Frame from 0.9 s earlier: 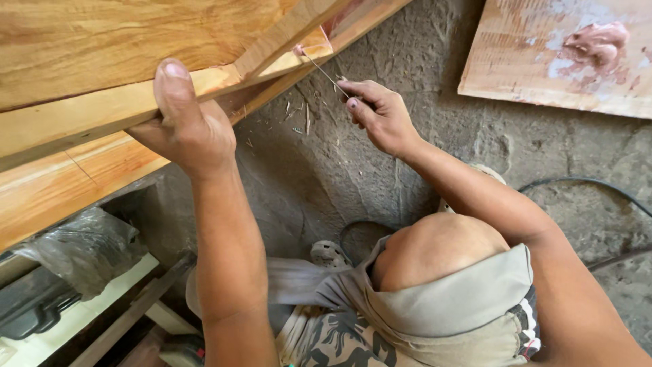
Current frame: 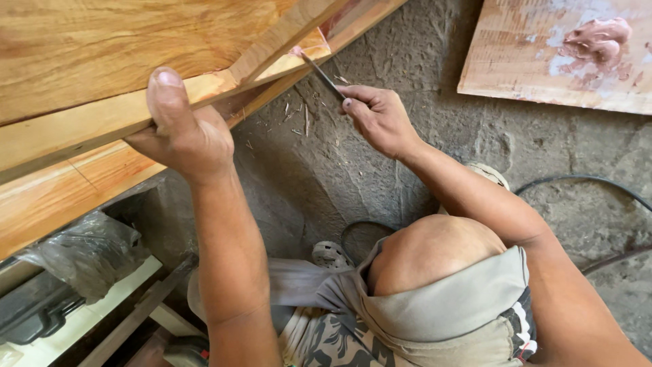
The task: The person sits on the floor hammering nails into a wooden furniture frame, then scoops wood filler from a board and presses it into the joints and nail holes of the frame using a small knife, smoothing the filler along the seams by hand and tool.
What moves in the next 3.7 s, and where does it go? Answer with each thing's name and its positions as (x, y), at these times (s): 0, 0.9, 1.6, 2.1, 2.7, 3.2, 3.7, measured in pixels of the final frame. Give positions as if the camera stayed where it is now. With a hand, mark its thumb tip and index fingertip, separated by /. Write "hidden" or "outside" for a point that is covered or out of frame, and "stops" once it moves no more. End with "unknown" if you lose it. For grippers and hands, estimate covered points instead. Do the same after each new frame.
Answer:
small metal knife: (326, 81) (317, 85) (335, 70) (304, 86) (333, 81) (327, 78) (332, 75)
left hand: (166, 78)/(146, 64) (170, 80)/(151, 69) (174, 78)/(167, 72) (175, 78)/(166, 73) (173, 77)/(167, 72) (171, 79)/(177, 94) (171, 81)/(157, 74)
right hand: (347, 102)/(336, 90) (341, 108)/(325, 94) (362, 90)/(341, 78) (334, 109)/(318, 89) (353, 101)/(336, 84) (359, 103)/(342, 82) (360, 99)/(346, 79)

